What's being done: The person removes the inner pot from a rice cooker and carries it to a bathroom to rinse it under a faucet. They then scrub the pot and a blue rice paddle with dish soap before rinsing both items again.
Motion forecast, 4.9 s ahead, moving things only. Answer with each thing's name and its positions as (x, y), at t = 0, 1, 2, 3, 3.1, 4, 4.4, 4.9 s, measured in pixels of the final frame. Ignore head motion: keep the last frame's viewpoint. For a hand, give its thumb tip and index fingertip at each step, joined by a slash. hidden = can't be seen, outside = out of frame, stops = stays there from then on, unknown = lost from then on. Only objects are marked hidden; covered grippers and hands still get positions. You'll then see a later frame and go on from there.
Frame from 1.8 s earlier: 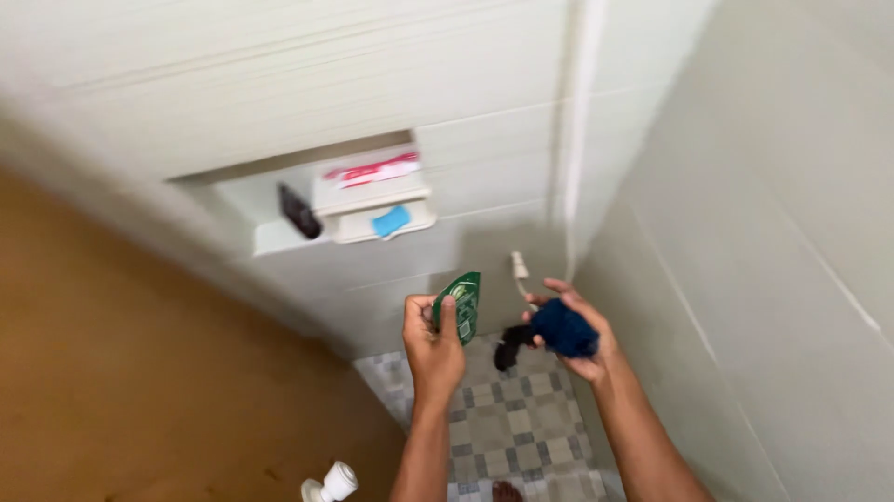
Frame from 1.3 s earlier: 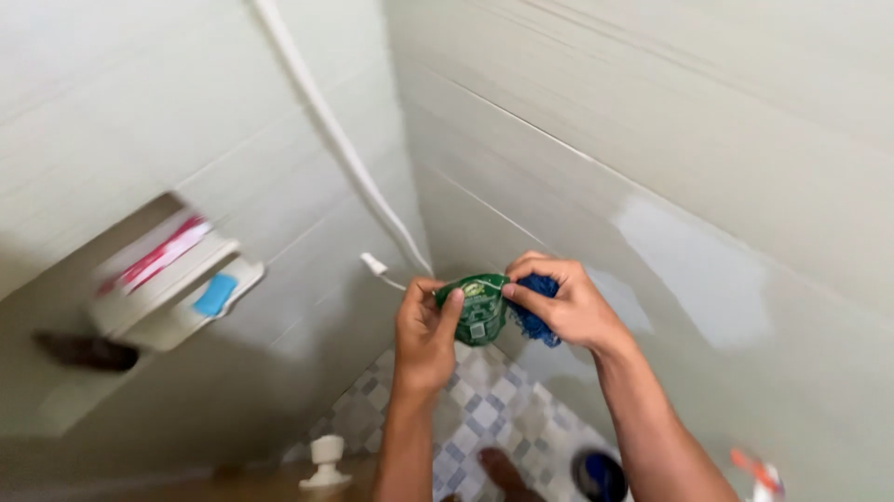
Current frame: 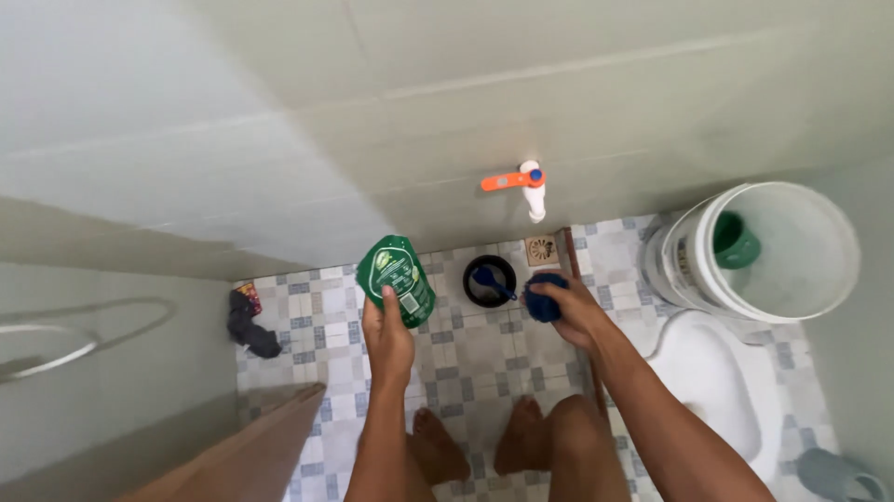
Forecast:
green dish soap pouch: (397, 280) (425, 277) stops
blue scrubber: (543, 296) (498, 272) (505, 266) (497, 295) (492, 295) (566, 294) (551, 290) (594, 292)
black rice cooker inner pot: (489, 280) (489, 280) (487, 276) (482, 264) (483, 263) (486, 274) (475, 281) (486, 282)
blue rice paddle: (492, 283) (492, 283) (491, 275) (487, 272) (479, 275) (574, 271) (560, 263) (595, 276)
left hand: (386, 285)/(393, 269) (424, 286)/(420, 273) (478, 291)/(472, 281) (470, 274)/(462, 271) (470, 273)/(462, 271) (480, 287)/(469, 284) (469, 294)/(458, 291) (480, 297)/(475, 286)
right hand: (535, 288)/(533, 274) (494, 273)/(498, 263) (502, 271)/(502, 264) (494, 292)/(496, 284) (489, 292)/(494, 282) (571, 288)/(573, 289) (556, 283)/(561, 282) (596, 284)/(604, 290)

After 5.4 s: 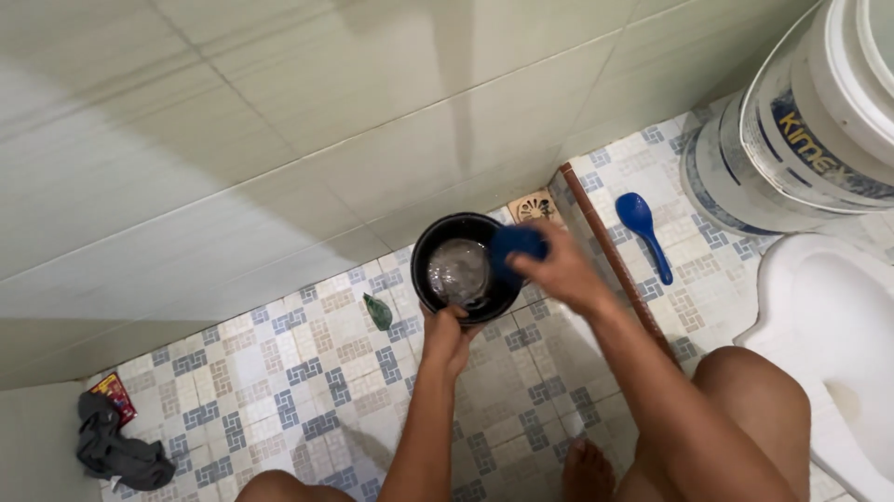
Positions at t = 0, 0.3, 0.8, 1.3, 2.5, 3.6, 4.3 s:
green dish soap pouch: (377, 311) (377, 311) (377, 311) (377, 311) (350, 289) (416, 296) (421, 293)
blue scrubber: (515, 252) (492, 245) (535, 266) (514, 315) (494, 323) (506, 322) (509, 322)
left hand: (464, 316)/(439, 283) (461, 314)/(476, 305) (466, 300)/(437, 253) (465, 306)/(430, 293) (327, 294)/(326, 293) (415, 252)/(419, 260) (442, 281)/(437, 266)
right hand: (515, 255)/(520, 229) (490, 257)/(490, 233) (534, 267)/(537, 259) (509, 288)/(515, 295) (490, 292)/(489, 283) (497, 292)/(493, 275) (502, 291)/(498, 274)

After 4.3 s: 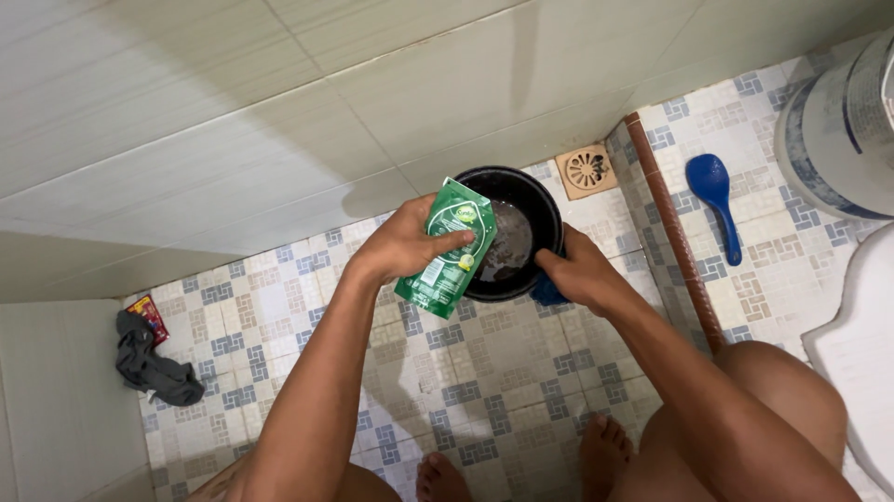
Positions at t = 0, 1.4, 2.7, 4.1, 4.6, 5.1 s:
green dish soap pouch: (448, 248) (451, 242) (436, 244) (349, 245) (340, 249) (340, 249)
blue scrubber: (546, 290) (548, 284) (544, 282) (529, 288) (533, 298) (469, 217)
black rice cooker inner pot: (506, 233) (503, 228) (495, 225) (486, 234) (478, 233) (509, 236)
left hand: (475, 238)/(470, 219) (475, 230)/(467, 213) (455, 224)/(452, 212) (338, 255)/(338, 251) (439, 241)/(421, 204) (444, 239)/(435, 206)
right hand: (542, 254)/(538, 234) (543, 248)/(538, 230) (539, 246)/(533, 231) (525, 254)/(522, 252) (521, 258)/(528, 242) (467, 262)/(463, 230)

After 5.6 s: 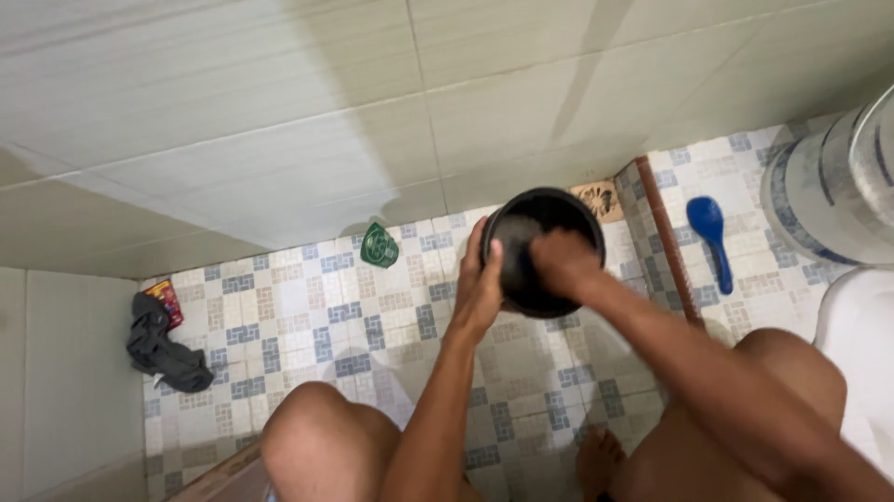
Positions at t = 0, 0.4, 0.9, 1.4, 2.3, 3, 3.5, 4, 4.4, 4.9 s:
blue scrubber: (523, 225) (528, 226) (513, 219) (497, 211) (516, 223) (517, 206) (513, 237) (509, 265) hidden hidden
black rice cooker inner pot: (542, 251) (545, 246) (553, 238) (537, 230) (553, 243) (537, 234) (531, 243) (525, 240) (523, 239) (540, 237)
left hand: (497, 239)/(487, 218) (491, 235)/(489, 215) (485, 222)/(494, 201) (473, 226)/(477, 202) (501, 237)/(487, 210) (475, 231)/(469, 199) (479, 231)/(473, 198) (468, 230)/(460, 200) (470, 229)/(463, 202) (476, 229)/(473, 208)
right hand: (536, 268)/(537, 257) (534, 248)/(537, 234) (499, 256)/(506, 246) (512, 239)/(511, 226) (527, 232)/(524, 222) (531, 224)/(529, 219) (515, 258)/(513, 247) (523, 265)/(533, 255) (503, 248)/(497, 235) (488, 251)/(490, 243)

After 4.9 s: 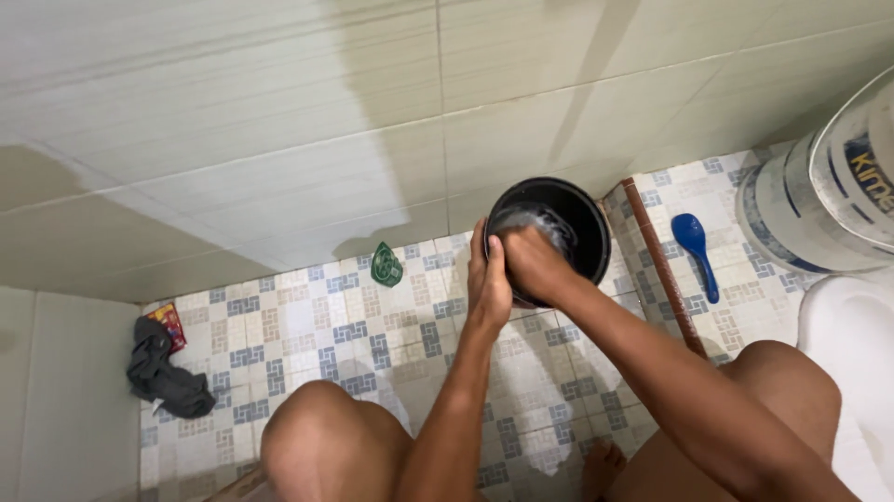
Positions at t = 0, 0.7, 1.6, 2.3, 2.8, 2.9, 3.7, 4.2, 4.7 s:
blue scrubber: hidden hidden hidden (527, 240) hidden hidden hidden (559, 218) (547, 240)
black rice cooker inner pot: (548, 241) (540, 255) (557, 263) (559, 260) (561, 249) (560, 243) (569, 237) (577, 229) (570, 237)
left hand: (491, 234)/(484, 219) (500, 250)/(481, 229) (515, 250)/(500, 227) (514, 249)/(497, 228) (515, 240)/(498, 219) (510, 235)/(498, 216) (521, 219)/(515, 201) (525, 214)/(516, 195) (520, 222)/(513, 201)
right hand: (500, 257)/(501, 250) (526, 284)/(518, 277) (509, 264)/(505, 249) (538, 249)/(540, 240) (524, 240)/(526, 233) (516, 249)/(514, 240) (523, 258)/(523, 251) (572, 226)/(573, 227) (564, 245)/(565, 240)

